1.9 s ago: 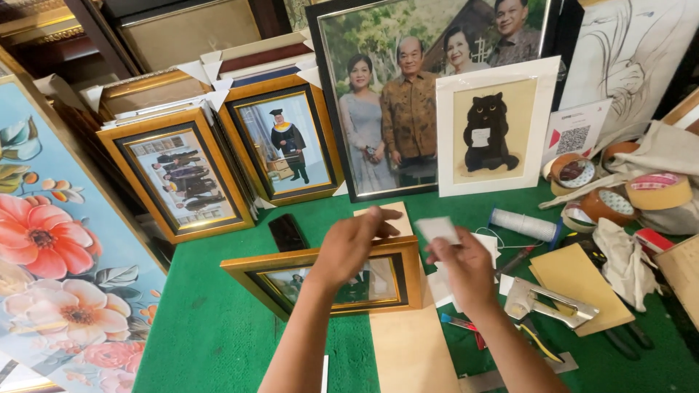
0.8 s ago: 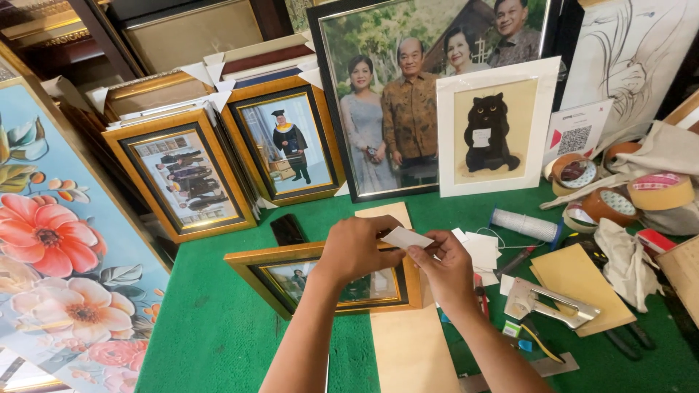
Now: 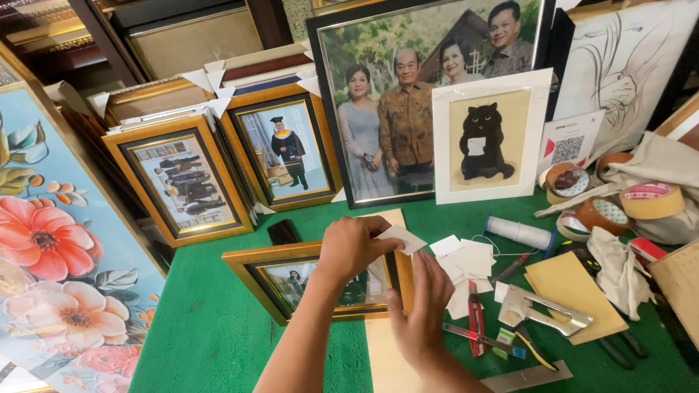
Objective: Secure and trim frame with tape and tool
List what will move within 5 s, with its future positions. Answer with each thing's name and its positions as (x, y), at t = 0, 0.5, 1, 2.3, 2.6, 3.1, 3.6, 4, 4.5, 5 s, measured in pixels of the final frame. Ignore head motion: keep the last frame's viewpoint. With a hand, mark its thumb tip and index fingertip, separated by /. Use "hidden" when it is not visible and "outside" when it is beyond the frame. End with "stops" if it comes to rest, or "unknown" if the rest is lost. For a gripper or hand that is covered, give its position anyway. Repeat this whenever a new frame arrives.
gold picture frame with group photo: (322, 277) (316, 275) (313, 281) (310, 342) (316, 358) (317, 358) (316, 357) (315, 356) (311, 350) (311, 351)
white paper corner card: (402, 240) (392, 237) (392, 251) (417, 336) (423, 380) (422, 384) (418, 383) (418, 383) (412, 378) (408, 387)
small blue and metal stapler: (484, 341) (484, 341) (484, 341) (441, 312) (417, 361) (416, 366) hidden hidden hidden (429, 325)
left hand: (401, 243)/(379, 245) (402, 243)/(371, 249) (398, 257)/(395, 219) (411, 344)/(410, 329) (411, 375)/(417, 361) (416, 381)/(417, 362) (394, 380)/(405, 344) (416, 382)/(416, 340) (396, 376)/(403, 336) (390, 377)/(402, 354)
right hand: (394, 291)/(416, 257) (393, 274)/(410, 239) (400, 260)/(417, 254) (447, 303)/(446, 324) (432, 382)/(416, 328) (433, 382)/(415, 337) (428, 378)/(411, 343) (426, 380)/(424, 348) (420, 378)/(403, 346) (439, 324)/(435, 339)

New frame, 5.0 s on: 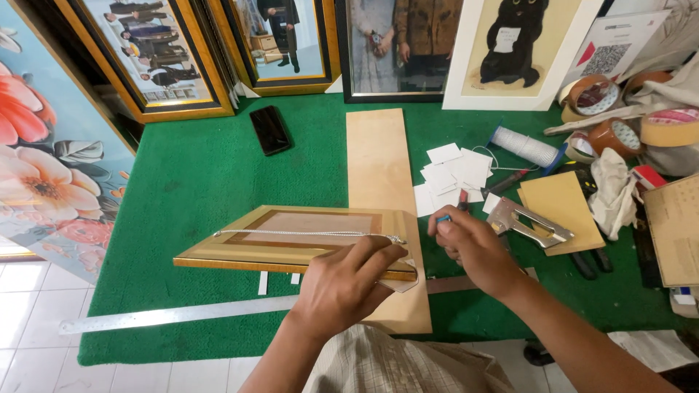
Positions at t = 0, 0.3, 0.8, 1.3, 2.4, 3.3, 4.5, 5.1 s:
gold picture frame with group photo: (300, 238) (300, 235) (299, 184) (293, 185) (285, 238) (286, 234) (283, 225) (293, 182)
white paper corner card: (402, 282) (402, 278) (402, 182) (398, 208) (388, 285) (387, 283) (379, 276) (398, 210)
small blue and metal stapler: (443, 222) (445, 240) (448, 180) (425, 196) (394, 263) hidden (433, 253) (444, 194)
left hand: (383, 271)/(400, 250) (393, 270)/(396, 264) (404, 187)/(395, 171) (402, 214)/(395, 200) (377, 275)/(380, 275) (378, 268)/(396, 241) (353, 266)/(368, 232) (396, 205)/(381, 199)
right hand: (441, 226)/(432, 241) (429, 259)/(419, 239) (427, 191)/(415, 171) (406, 233)/(400, 183) (397, 291)/(386, 245) (392, 285)/(397, 256) (396, 280)/(402, 249) (413, 201)/(407, 199)

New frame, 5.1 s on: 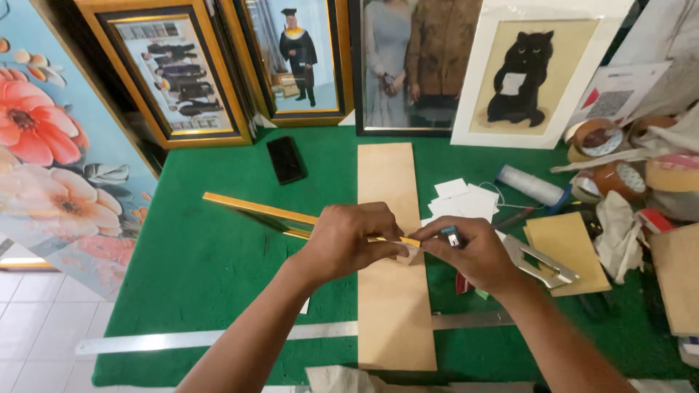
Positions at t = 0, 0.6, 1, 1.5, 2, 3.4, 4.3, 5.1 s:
gold picture frame with group photo: (311, 224) (318, 213) (317, 210) (318, 207) (314, 212) (331, 233) stops
white paper corner card: (407, 252) (409, 205) (412, 204) (414, 193) (410, 212) (402, 267) stops
small blue and metal stapler: (451, 237) (452, 203) (430, 211) (432, 196) (437, 214) (405, 258) (409, 255) (405, 237)
left hand: (406, 248)/(393, 243) (411, 203)/(401, 191) (412, 201)/(407, 185) (409, 195)/(403, 181) (401, 211)/(401, 202) (401, 266)/(398, 251) (401, 259)/(411, 229) (398, 261)/(398, 245)
right hand: (421, 243)/(416, 241) (417, 197)/(423, 207) (415, 198)/(412, 180) (408, 200)/(416, 185) (404, 225)/(411, 212) (401, 279)/(385, 246) (405, 271)/(396, 247) (406, 264)/(389, 232)

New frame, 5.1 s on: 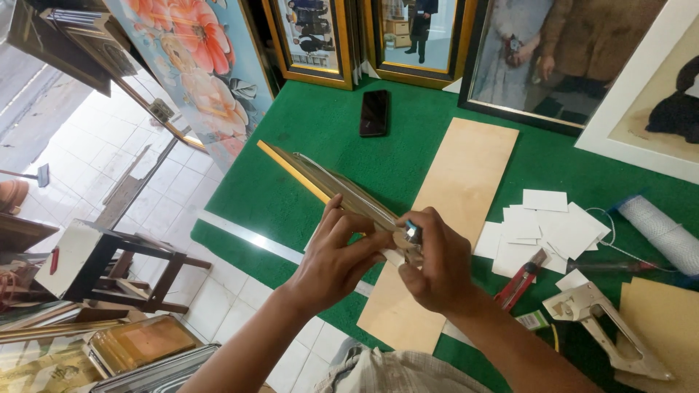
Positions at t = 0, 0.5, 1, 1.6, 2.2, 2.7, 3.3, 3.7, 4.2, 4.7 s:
gold picture frame with group photo: (337, 199) (339, 198) (342, 190) (338, 192) (340, 198) (329, 209) (320, 205) (315, 191) (304, 181) (319, 177)
white paper corner card: (394, 258) (395, 257) (402, 247) (400, 246) (397, 243) (386, 269) (390, 256) (395, 244) (389, 230) (407, 211)
small blue and metal stapler: (413, 236) (403, 245) (411, 242) (407, 241) (416, 238) (424, 223) (402, 202) (403, 194) (445, 162) (447, 228)
left hand: (386, 256)/(395, 240) (387, 257)/(392, 239) (397, 247)/(415, 214) (395, 246)/(412, 220) (394, 250)/(396, 216) (370, 268)/(377, 259) (386, 256)/(386, 242) (387, 240)/(388, 228) (382, 226)/(390, 213) (383, 208)/(389, 194)
right hand: (400, 262)/(400, 224) (393, 269)/(390, 228) (401, 260)/(401, 225) (401, 262)/(401, 233) (405, 258)/(397, 221) (397, 252)/(399, 240) (398, 255)/(389, 225) (396, 235)/(393, 214) (417, 171)/(427, 171) (409, 224)/(433, 202)

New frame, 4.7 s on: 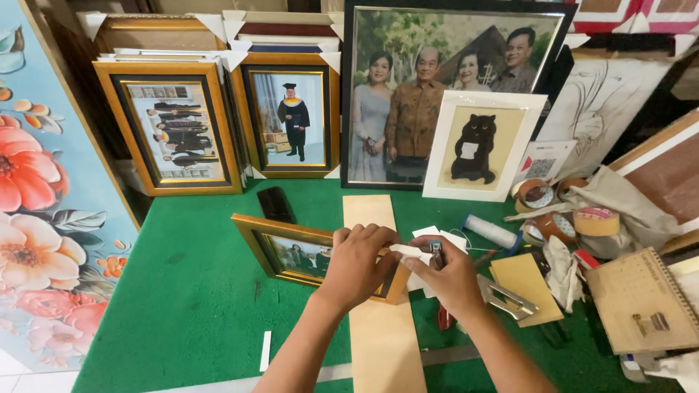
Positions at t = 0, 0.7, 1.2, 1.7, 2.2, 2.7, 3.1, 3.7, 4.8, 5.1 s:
gold picture frame with group photo: (320, 258) (329, 267) (356, 255) (377, 241) (382, 242) (384, 241) (387, 238) (390, 244) (387, 246) (365, 242)
white paper corner card: (408, 253) (406, 288) (418, 286) (427, 272) (425, 275) (425, 272) (427, 269) (426, 273) (427, 276) (419, 262)
small blue and metal stapler: (436, 254) (430, 271) (429, 256) (426, 252) (420, 268) (420, 271) (425, 267) (423, 270) (454, 268) (450, 267)
left hand: (397, 256)/(395, 245) (410, 288)/(403, 280) (430, 284)/(419, 276) (443, 267)/(430, 261) (433, 275)/(428, 262) (438, 270)/(429, 243) (437, 271)/(429, 247) (434, 274)/(418, 242) (427, 280)/(419, 272) (425, 269)/(407, 240)
right hand: (408, 264)/(416, 242) (413, 304)/(403, 272) (430, 275)/(405, 255) (434, 266)/(411, 253) (420, 288)/(407, 258) (419, 286)/(405, 263) (429, 275)/(412, 259) (423, 282)/(411, 261) (434, 284)/(432, 254) (429, 266)/(423, 255)

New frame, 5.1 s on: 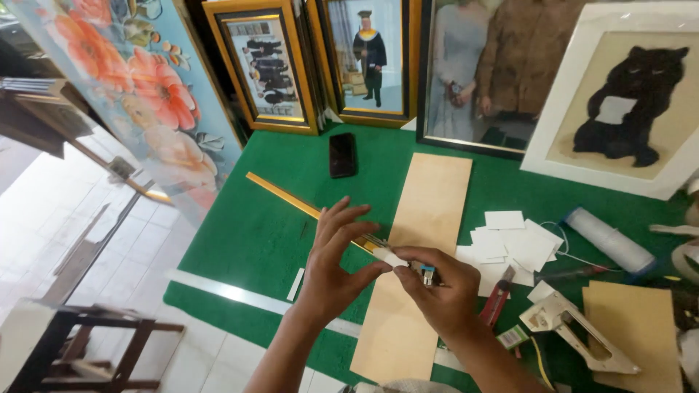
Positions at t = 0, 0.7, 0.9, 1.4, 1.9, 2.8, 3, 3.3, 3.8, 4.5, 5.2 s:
gold picture frame with group photo: (324, 218) (319, 233) (336, 235) (256, 212) (285, 217) (281, 219) (280, 219) (283, 217) (288, 220) (281, 219) (259, 234)
white paper corner card: (390, 258) (404, 250) (466, 257) (320, 289) (341, 274) (345, 269) (345, 268) (347, 269) (351, 269) (341, 268) (330, 267)
small blue and metal stapler: (429, 276) (433, 273) (452, 295) (488, 292) (475, 246) (430, 212) (423, 210) (421, 212) (397, 247) (375, 228) (415, 220)
white paper corner card: hidden hidden hidden hidden hidden (391, 201) (381, 194) (376, 193) (376, 190) (370, 183) (367, 212)
left hand: (391, 268)/(377, 228) (237, 166)/(275, 173) (277, 168)/(281, 191) (320, 176)/(305, 172) (349, 211)/(334, 184) (347, 224)/(365, 181) (355, 221)/(362, 183) (357, 203)/(364, 182) (371, 196)/(359, 187) (368, 188)/(339, 193) (349, 222)/(360, 208)
right hand: (398, 267)/(401, 251) (413, 258)/(419, 245) (469, 279)/(473, 267) (453, 279)/(467, 291) (460, 255)/(477, 249) (398, 210)/(407, 206) (391, 204)/(402, 202) (386, 204)/(401, 204) (384, 228)/(387, 220) (361, 224)/(397, 184) (368, 225)/(393, 205)

